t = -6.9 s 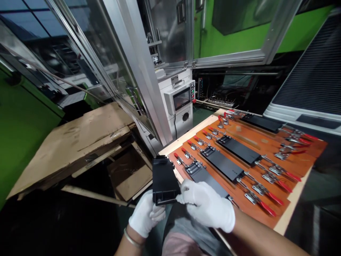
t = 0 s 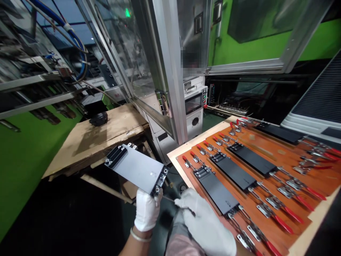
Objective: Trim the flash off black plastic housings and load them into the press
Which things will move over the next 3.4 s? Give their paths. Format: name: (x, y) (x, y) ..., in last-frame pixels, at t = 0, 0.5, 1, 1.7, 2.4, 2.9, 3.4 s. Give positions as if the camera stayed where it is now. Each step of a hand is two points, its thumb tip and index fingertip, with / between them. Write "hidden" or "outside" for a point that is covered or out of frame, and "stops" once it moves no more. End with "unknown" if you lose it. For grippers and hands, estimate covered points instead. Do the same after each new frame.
black plastic housing: hidden (151, 174) (164, 201) (163, 198) (164, 188) (164, 193) (198, 206)
thin metal trimming knife: (172, 201) (194, 178) (192, 197) (164, 181) (155, 200) (187, 192) (218, 205)
right hand: (187, 206)/(176, 207) (187, 185)/(185, 180) (184, 203)/(184, 204) (170, 188)/(163, 193) (167, 198)/(160, 204) (186, 193)/(181, 198) (205, 210)/(201, 203)

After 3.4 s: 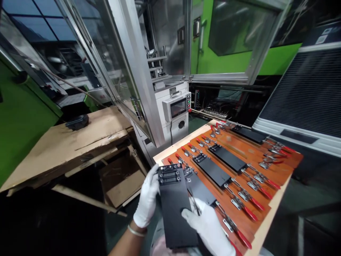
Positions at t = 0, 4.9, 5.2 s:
black plastic housing: (176, 206) outside hidden
right hand: (182, 210)/(179, 203) outside unknown

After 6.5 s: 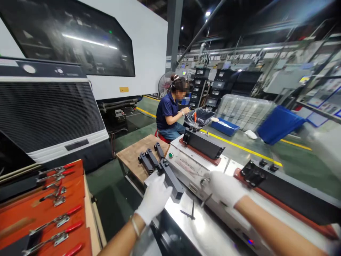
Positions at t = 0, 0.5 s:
left hand: (170, 187)/(169, 174) (175, 165)/(172, 156)

